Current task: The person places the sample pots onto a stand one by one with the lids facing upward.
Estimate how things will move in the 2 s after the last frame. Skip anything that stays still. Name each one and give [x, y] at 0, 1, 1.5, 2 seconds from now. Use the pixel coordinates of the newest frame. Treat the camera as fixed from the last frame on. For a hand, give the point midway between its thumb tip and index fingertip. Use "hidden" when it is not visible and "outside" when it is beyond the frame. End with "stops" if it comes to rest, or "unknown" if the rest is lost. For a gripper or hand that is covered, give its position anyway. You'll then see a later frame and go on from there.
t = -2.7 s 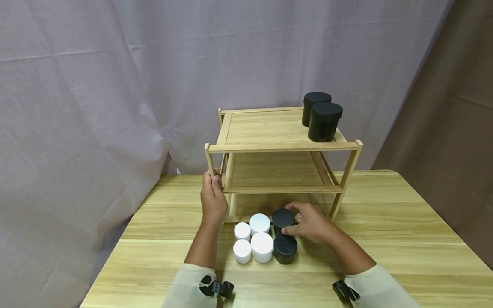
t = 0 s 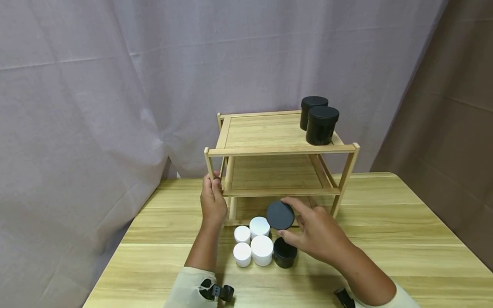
tall black lidded pot: [280, 217] [283, 214] [283, 214] [296, 198]
right hand: [287, 216] [289, 212] [290, 207] [305, 191]

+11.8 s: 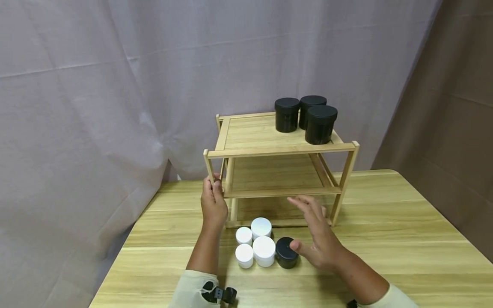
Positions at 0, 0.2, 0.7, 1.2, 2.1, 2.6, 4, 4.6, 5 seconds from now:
short black lidded pot: [287, 252] [287, 252] [287, 252] [287, 252] [287, 252] [288, 252] [290, 242] [291, 236] [292, 234]
right hand: [298, 216] [298, 216] [288, 232] [292, 241] [294, 250] [295, 251] [297, 239] [298, 235] [300, 233]

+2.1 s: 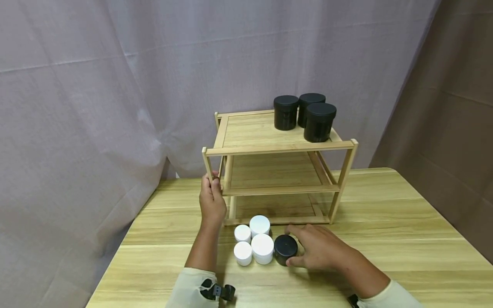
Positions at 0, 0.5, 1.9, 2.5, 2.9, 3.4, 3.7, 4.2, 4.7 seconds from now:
short black lidded pot: [286, 250] [287, 250] [289, 240] [289, 234] [291, 232] [293, 235] [295, 235] [297, 234] [294, 225]
right hand: [292, 248] [293, 249] [296, 237] [297, 233] [298, 231] [300, 234] [303, 235] [303, 234] [301, 225]

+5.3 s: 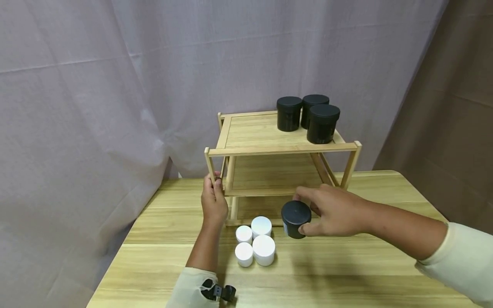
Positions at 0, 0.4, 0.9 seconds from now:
short black lidded pot: [296, 219] [296, 211] [293, 190]
right hand: [303, 219] [303, 209] [301, 188]

